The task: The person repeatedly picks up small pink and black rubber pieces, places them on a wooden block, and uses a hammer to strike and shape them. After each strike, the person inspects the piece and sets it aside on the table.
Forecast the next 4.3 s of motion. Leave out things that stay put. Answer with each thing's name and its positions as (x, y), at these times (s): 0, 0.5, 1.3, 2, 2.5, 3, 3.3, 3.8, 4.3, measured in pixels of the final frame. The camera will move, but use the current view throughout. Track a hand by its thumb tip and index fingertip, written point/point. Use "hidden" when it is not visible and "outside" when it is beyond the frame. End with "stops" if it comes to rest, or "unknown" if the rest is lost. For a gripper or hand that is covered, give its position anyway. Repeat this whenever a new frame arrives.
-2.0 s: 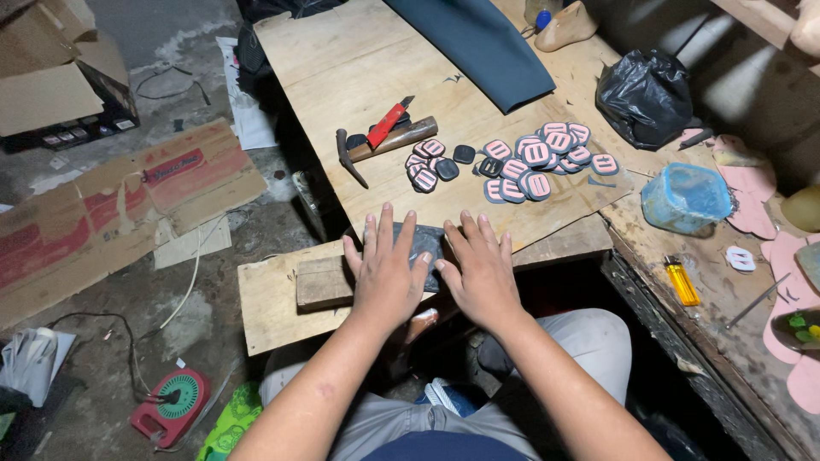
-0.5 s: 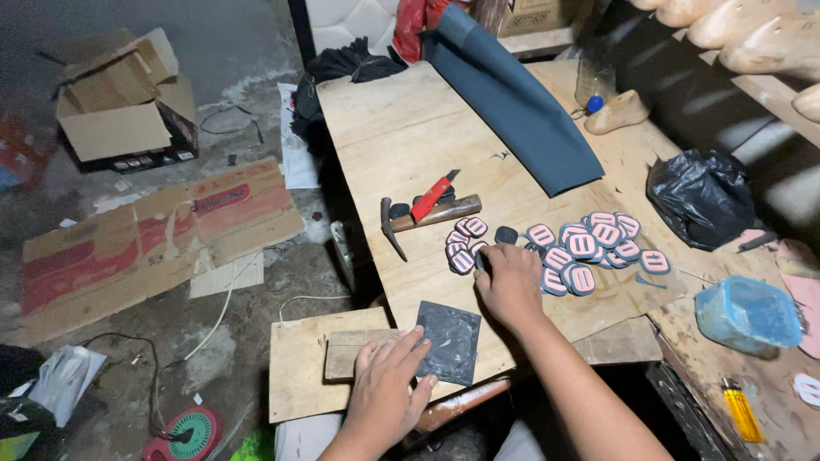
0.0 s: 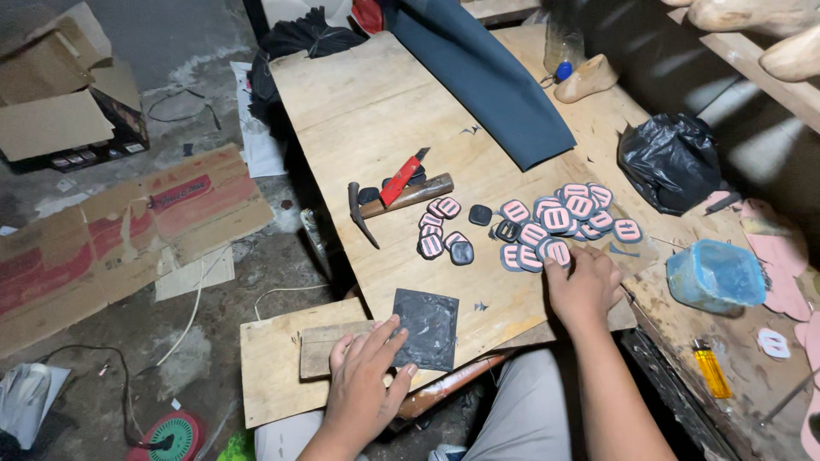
wooden-handled hammer: (396, 201) (396, 201) (396, 201) (396, 201) (396, 201) (397, 207) (391, 215) (454, 283) (403, 279)
pink and black rubber piece: (556, 254) (519, 275) (421, 360) (371, 353) (315, 350) (317, 352) (318, 351) (315, 349) (321, 344)
left hand: (410, 370)/(402, 335) (416, 367)/(403, 328) (419, 354)/(423, 353) (366, 353)/(361, 344) (308, 349)/(309, 337) (310, 349)/(314, 338) (311, 350)/(314, 338) (307, 352)/(310, 341) (312, 345)/(312, 333)
right hand: (549, 263)/(576, 248) (517, 284)/(532, 268) (429, 359)/(427, 348) (415, 378)/(409, 347) (422, 218)/(427, 179) (417, 220)/(426, 185) (410, 228)/(420, 204) (466, 277)/(474, 260) (393, 331)/(403, 312)

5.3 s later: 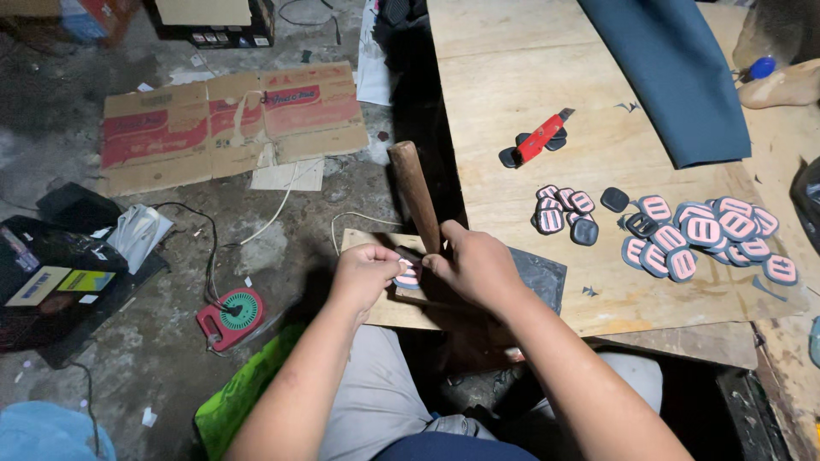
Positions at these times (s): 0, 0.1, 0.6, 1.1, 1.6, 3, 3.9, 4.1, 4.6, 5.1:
wooden-handled hammer: (423, 215) (425, 219) (416, 224) (417, 223) (419, 221) (428, 213) (418, 216) (414, 221) (421, 227) (427, 231)
right hand: (428, 261)/(448, 244) (432, 267)/(452, 249) (433, 267)/(450, 251) (437, 269)/(450, 249) (443, 268)/(455, 247) (431, 261)/(449, 248) (434, 262)/(444, 244) (437, 266)/(449, 249) (440, 273)/(450, 253) (440, 276)/(458, 261)

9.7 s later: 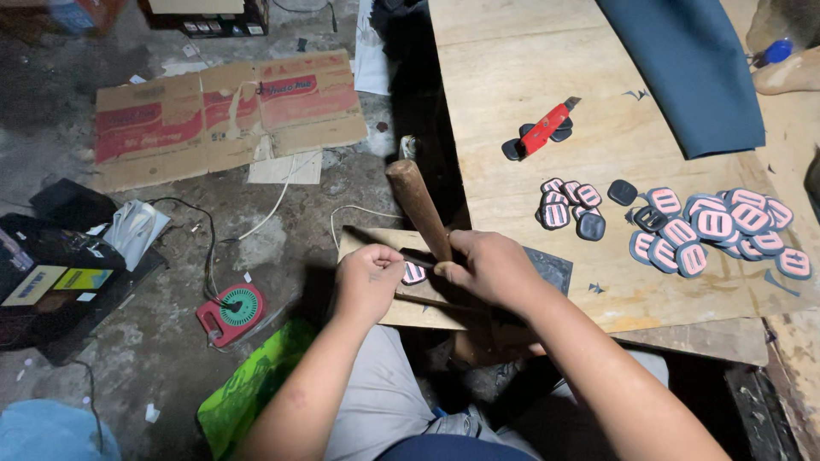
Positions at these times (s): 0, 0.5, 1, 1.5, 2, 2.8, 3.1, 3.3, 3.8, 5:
wooden-handled hammer: (427, 223) (427, 226) (424, 221) (415, 220) (409, 215) (422, 232) (423, 225) (403, 221) (407, 220) (415, 221)
left hand: (401, 264)/(399, 262) (399, 266)/(398, 264) (402, 266)/(399, 263) (401, 264)/(399, 268) (404, 270)/(403, 266) (402, 271)/(396, 272) (398, 272)/(396, 273) (400, 273)/(398, 271) (405, 281)/(401, 268) (408, 276)/(404, 274)

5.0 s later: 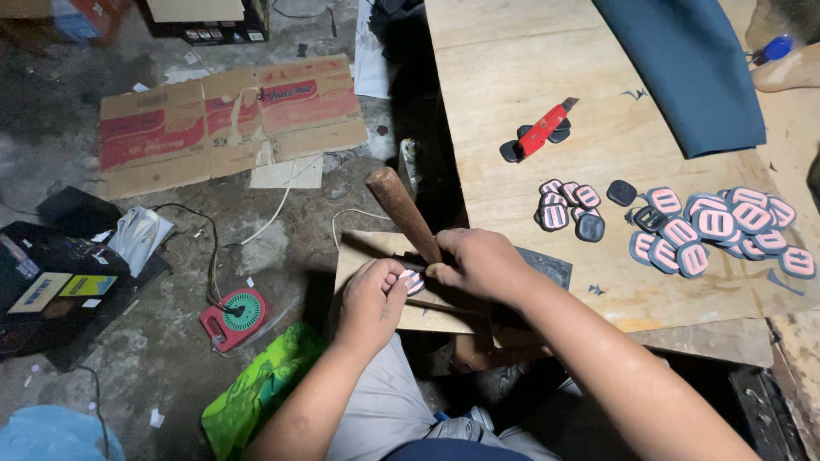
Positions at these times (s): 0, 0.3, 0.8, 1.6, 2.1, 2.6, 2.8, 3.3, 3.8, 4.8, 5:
wooden-handled hammer: (413, 224) (421, 232) (415, 234) (467, 228) (522, 321) (501, 306) (498, 295) (502, 290) (480, 293) (496, 310) (512, 319)
pink and black rubber piece: (410, 282) (412, 284) (413, 285) (412, 280) (421, 282) (440, 278) (441, 277) (447, 282) (448, 283) (451, 286) (454, 291)
left hand: (407, 279)/(403, 277) (407, 281)/(399, 277) (406, 282)/(398, 279) (406, 284)/(394, 273) (425, 301)/(421, 283) (448, 298)/(445, 282) (443, 299)/(442, 291) (458, 295)/(451, 281) (452, 300)/(451, 290) (457, 302)/(448, 272) (462, 302)/(447, 272)
right hand: (433, 273)/(441, 253) (449, 277)/(451, 254) (448, 277)/(446, 251) (466, 273)/(466, 252) (550, 311)/(522, 287) (508, 321)/(504, 274) (489, 310)/(486, 269) (508, 305)/(504, 264) (486, 308)/(481, 271) (499, 332)/(502, 292) (503, 338)/(508, 299)

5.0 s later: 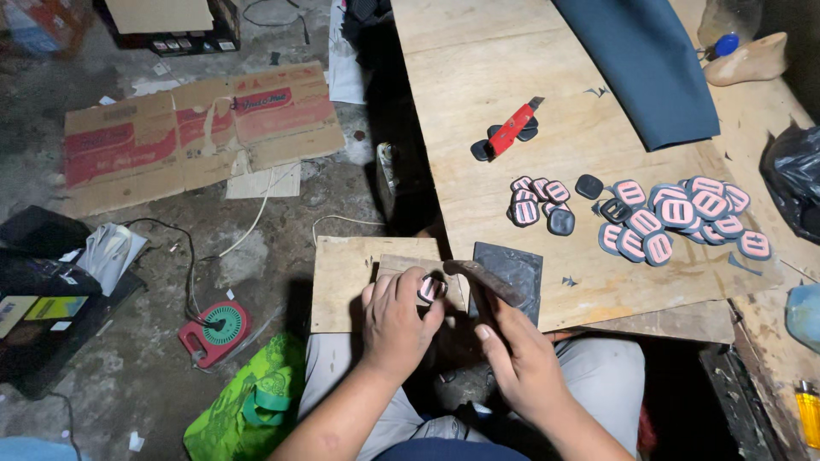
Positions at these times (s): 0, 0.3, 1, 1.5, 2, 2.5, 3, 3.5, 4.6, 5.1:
wooden-handled hammer: (488, 314) (482, 311) (500, 340) (500, 339) (493, 346) (529, 292) (540, 306) stops
pink and black rubber piece: (430, 289) (433, 292) (436, 296) (438, 301) (440, 296) (425, 282) (483, 297) (637, 158) (637, 146) (637, 146)
black rubber piece: (589, 187) (589, 187) (589, 187) (589, 187) (589, 187) (589, 187) (589, 187) (589, 187) (576, 179) (545, 175)
left hand: (439, 300)/(423, 271) (436, 306)/(430, 271) (439, 314)/(430, 281) (443, 318)/(441, 278) (438, 316)/(437, 280) (417, 287)/(428, 281) (465, 307)/(466, 293) (430, 271)/(425, 265) stops
right hand: (480, 333)/(483, 295) (484, 335)/(489, 294) (486, 356)/(487, 319) (494, 360)/(498, 319) (489, 366)/(488, 333) (532, 330)/(538, 286) (493, 298)/(493, 286) (653, 151)/(648, 154) (573, 189)/(580, 171) (649, 233)/(673, 220)

